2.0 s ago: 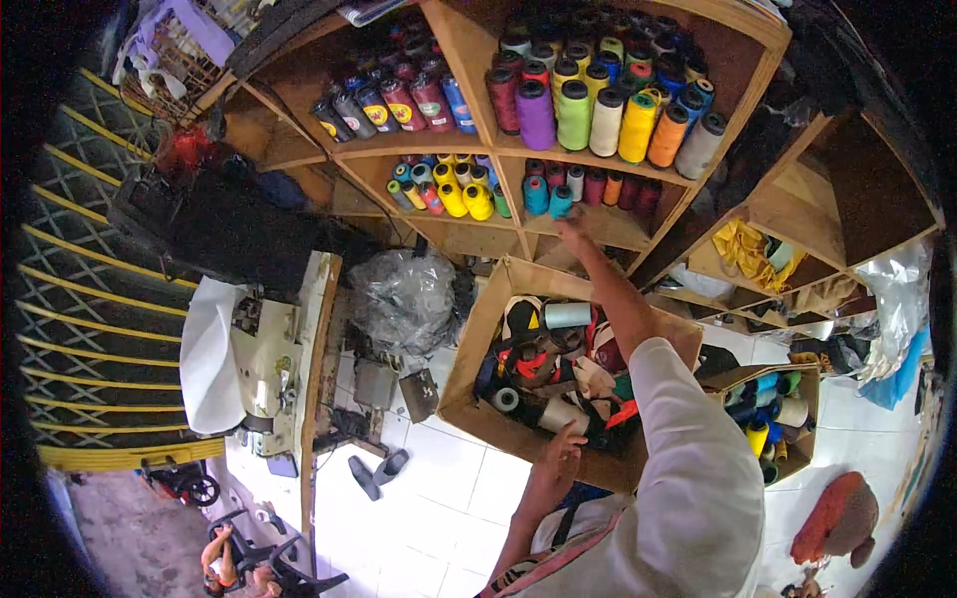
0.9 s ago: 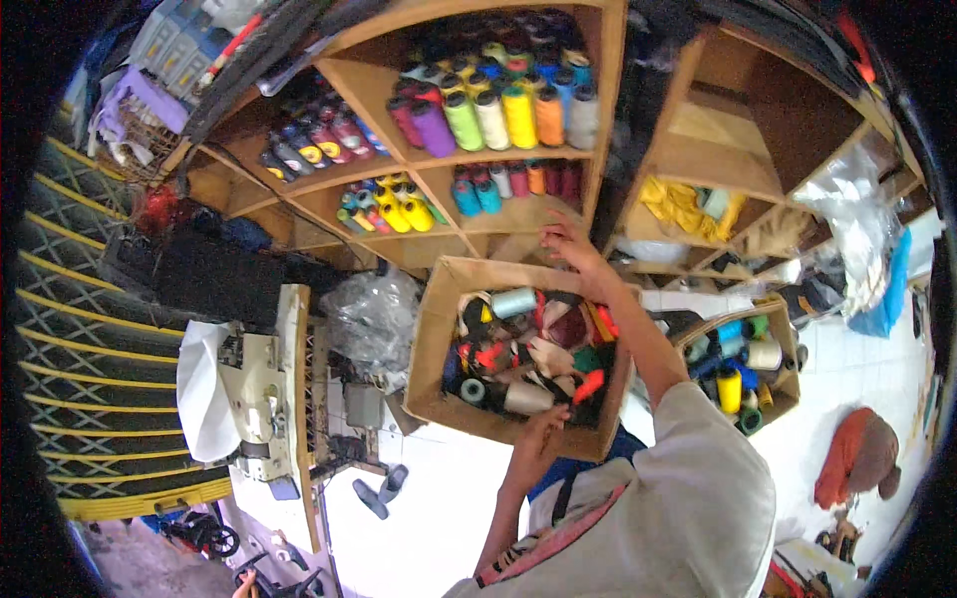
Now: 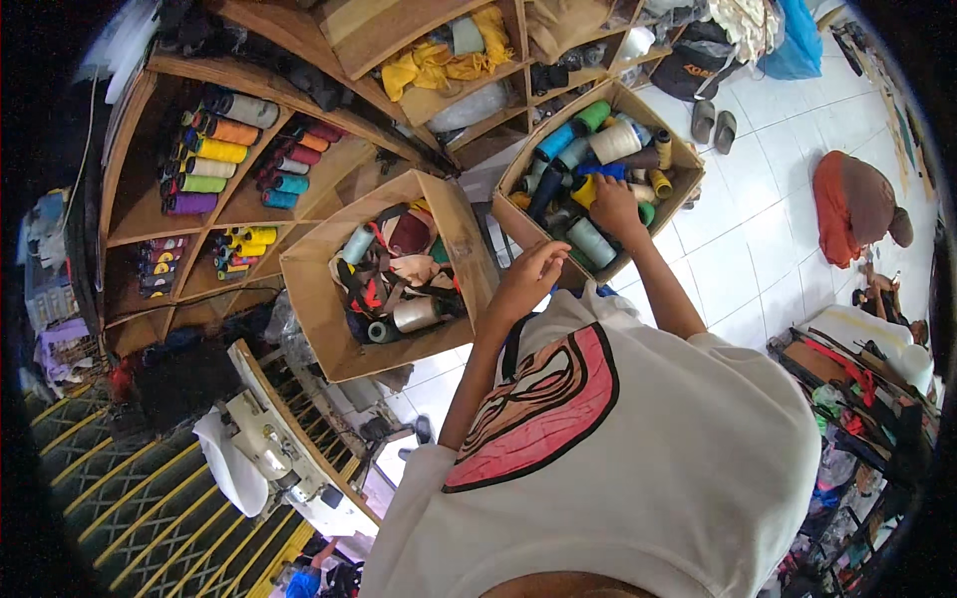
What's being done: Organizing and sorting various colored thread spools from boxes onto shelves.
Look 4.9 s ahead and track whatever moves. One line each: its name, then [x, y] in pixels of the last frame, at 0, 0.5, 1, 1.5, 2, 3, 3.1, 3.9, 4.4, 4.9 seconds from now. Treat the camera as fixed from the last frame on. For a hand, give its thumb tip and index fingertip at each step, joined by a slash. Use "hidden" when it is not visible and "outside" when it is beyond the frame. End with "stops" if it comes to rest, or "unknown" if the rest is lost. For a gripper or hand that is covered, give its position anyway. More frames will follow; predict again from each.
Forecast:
yellow thread spool: [586, 191] [579, 179] [608, 205] [538, 217] [534, 214] [317, 159] [320, 153] [307, 167] [299, 176] [299, 176]
large white thread spool: [416, 314] [416, 314] [416, 314] [416, 314] [403, 314] [402, 312] [397, 313] [382, 352] [360, 357] [386, 339]
left hand: [560, 255]/[566, 243] [566, 254]/[568, 240] [579, 250]/[570, 209] [550, 239]/[530, 212] [432, 296]/[422, 280] [413, 325]/[384, 302] [411, 324]/[382, 301] [394, 361]/[363, 355] [373, 363]/[335, 367] [397, 344]/[364, 342]
right hand: [595, 198]/[596, 170] [573, 195]/[591, 163] [609, 211]/[613, 166] [549, 231]/[535, 198] [539, 206]/[528, 206] [313, 162]/[318, 149] [310, 148]/[318, 141] [318, 179]/[307, 167] [489, 298]/[490, 294] [436, 303]/[414, 280]

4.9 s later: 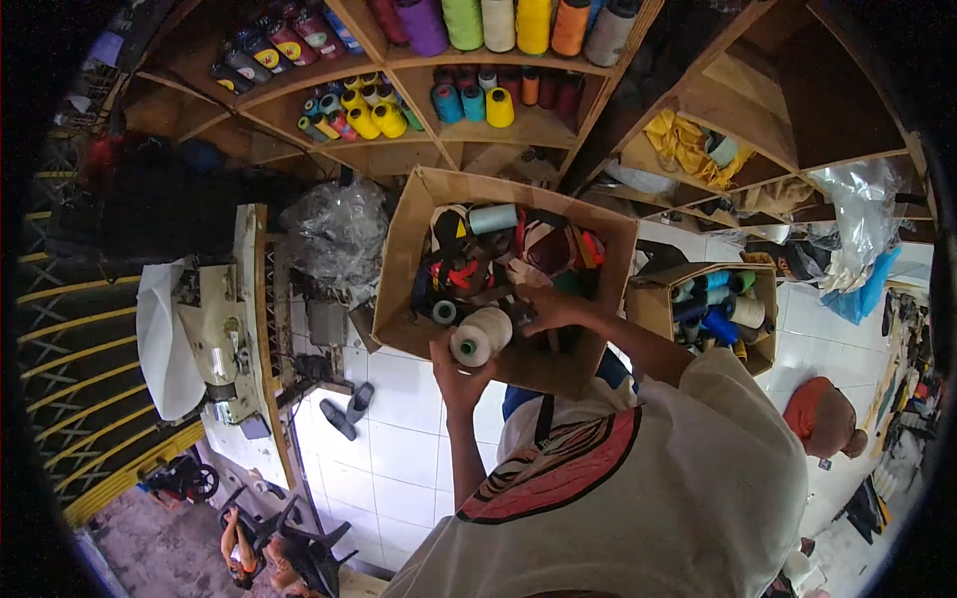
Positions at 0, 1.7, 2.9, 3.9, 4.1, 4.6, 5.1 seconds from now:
large white thread spool: [480, 338] [492, 314] [439, 387] [441, 369] stops
dark gray thread spool: hidden [554, 92] [525, 108] stops
pale blue thread spool: [444, 312] [444, 312] [447, 306] [560, 115] [566, 111] [552, 113] [552, 113]
left hand: [492, 352]/[456, 327] [502, 338]/[466, 311] [459, 396]/[416, 380] [460, 381]/[420, 363] stops
right hand: [529, 327]/[516, 289] [547, 96]/[555, 92] [466, 308]/[447, 281] [549, 115]/[571, 108] [552, 113]/[573, 114] [544, 118]/[571, 102] [514, 261]/[506, 243]

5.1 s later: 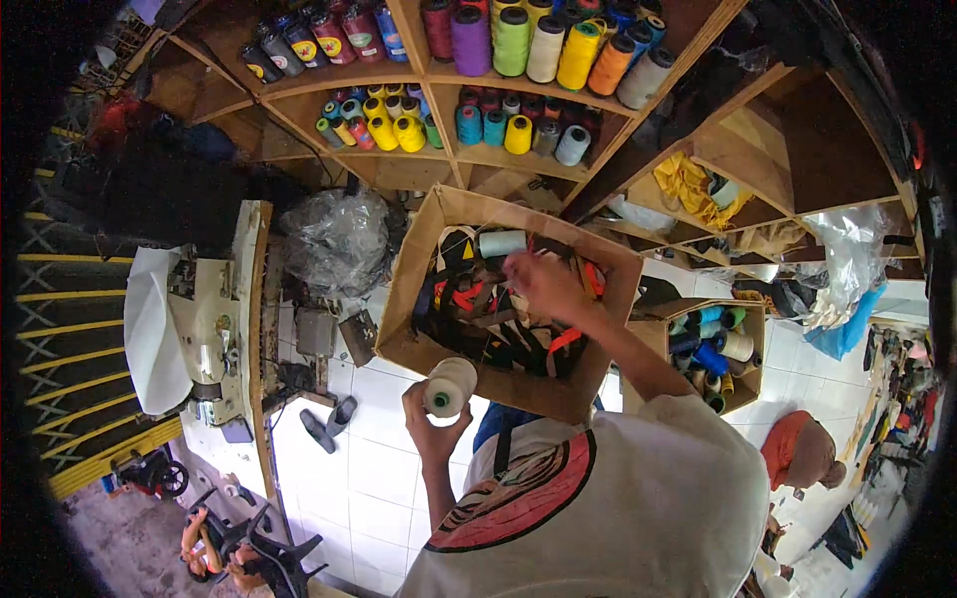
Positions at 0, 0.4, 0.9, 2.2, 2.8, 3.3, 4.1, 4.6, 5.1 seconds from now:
large white thread spool: [449, 387] [451, 382] [452, 392] [457, 390] [456, 389] [502, 295] [482, 379] [476, 381] [482, 391]
pale blue thread spool: [501, 242] [501, 242] [476, 241] [485, 146] [480, 144] [480, 144] [480, 135] [522, 156] [549, 155]
left hand: [465, 401]/[428, 376] [463, 399]/[428, 377] [469, 404]/[435, 381] [474, 406]/[438, 379] [472, 403]/[437, 377] [516, 310]/[481, 263] [492, 394]/[459, 360] [487, 398]/[456, 367] [494, 405]/[464, 374]
right hand: [525, 284]/[517, 266] [522, 290]/[503, 274] [488, 252]/[493, 236] [485, 149]/[488, 118] [479, 183]/[479, 145] [519, 318]/[518, 255] [478, 147]/[473, 122] [520, 164]/[525, 137] [552, 156]/[558, 130]

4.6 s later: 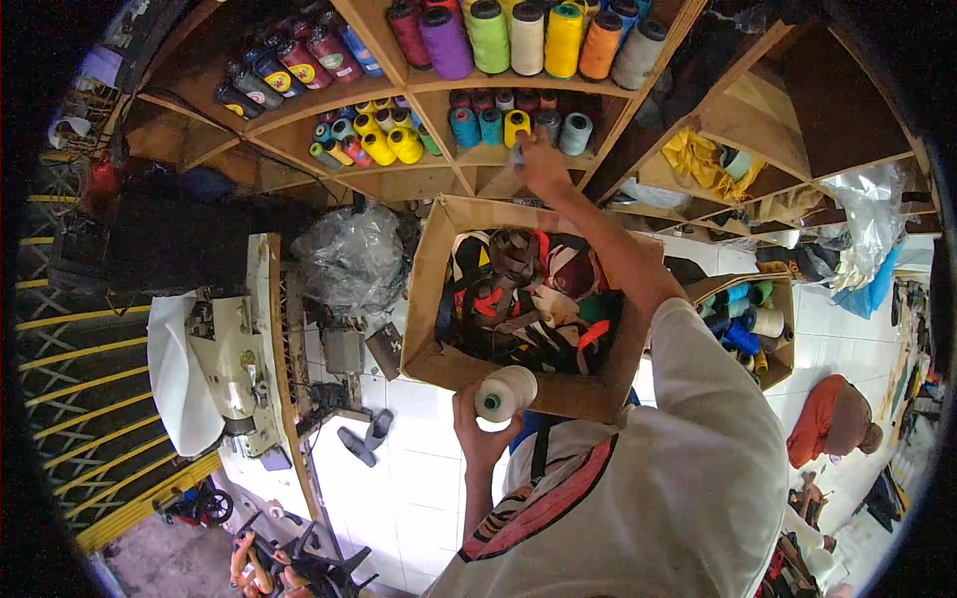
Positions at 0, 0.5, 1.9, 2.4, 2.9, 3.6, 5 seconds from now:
large white thread spool: [504, 393] [511, 402] [523, 433] [519, 450] [530, 438] [530, 444] [547, 372]
pale blue thread spool: [574, 133] [574, 133] [574, 133] [554, 151] [588, 138] [582, 141] hidden
pale blue thread spool: [520, 154] [548, 148] [552, 394] [537, 409] [550, 397] [549, 403] [560, 147]
left hand: [517, 409]/[482, 382] [524, 415]/[490, 388] [475, 419]/[513, 379] [489, 432]/[524, 398] [498, 431]/[535, 398] [500, 436]/[535, 404] [496, 361]/[539, 320]
right hand: [519, 163]/[520, 134] [552, 149]/[553, 121] [551, 333]/[528, 308] [568, 143]/[557, 112] [594, 129]/[583, 117] [589, 130]/[572, 112] [562, 147]/[554, 123]

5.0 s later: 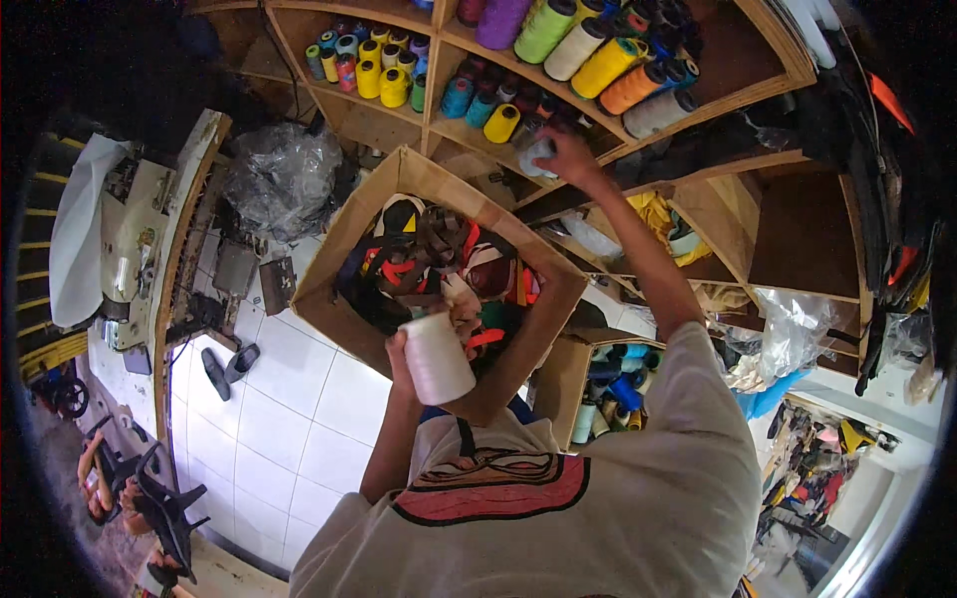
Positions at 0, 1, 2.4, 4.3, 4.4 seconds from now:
large white thread spool: [438, 357] [409, 391] [488, 324] [498, 72] [498, 72]
left hand: [393, 328]/[446, 304] [373, 366]/[409, 341] [493, 371]/[478, 313] [398, 329]/[391, 310] [403, 325]/[397, 306]
right hand: [536, 158]/[540, 134] [535, 160]/[529, 133] [450, 362]/[463, 312] [483, 145]/[507, 133] [484, 166]/[502, 155]

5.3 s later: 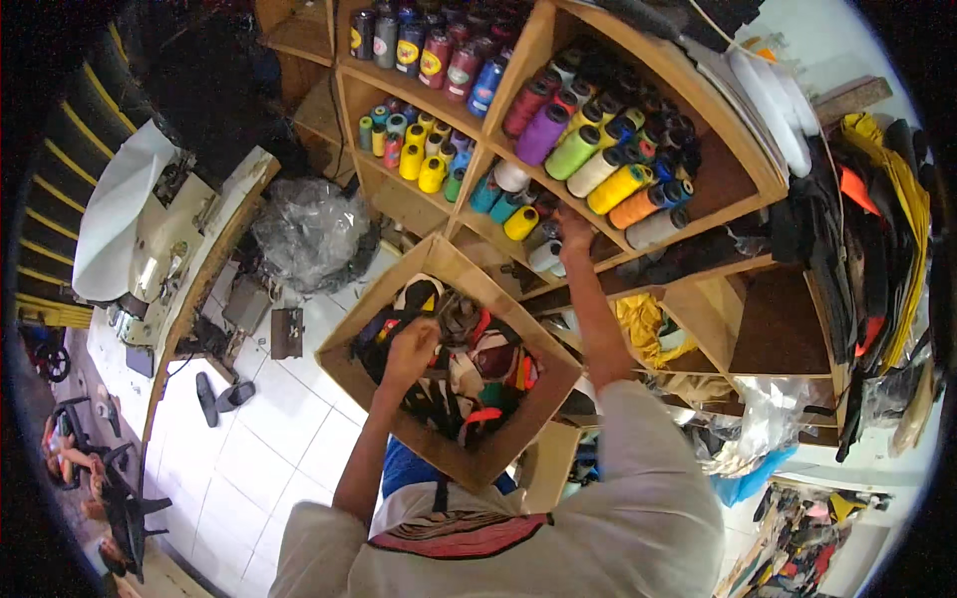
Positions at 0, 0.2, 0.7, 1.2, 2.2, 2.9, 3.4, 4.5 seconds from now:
pale blue thread spool: [544, 257] [548, 253] [511, 245] stops
left hand: [434, 319]/[433, 319] [432, 401]/[432, 396] [418, 376]/[420, 368] [404, 202]/[394, 196] [451, 233]/[450, 237] [437, 224]/[443, 230] [421, 220]/[423, 230] [457, 268]/[451, 274]
right hand: [564, 200]/[560, 198] [548, 233]/[549, 233] [451, 260]/[448, 256] [459, 348]/[455, 338] [573, 446]/[567, 437] [583, 418]/[580, 408] [511, 361]/[513, 350] [546, 379]/[550, 372]

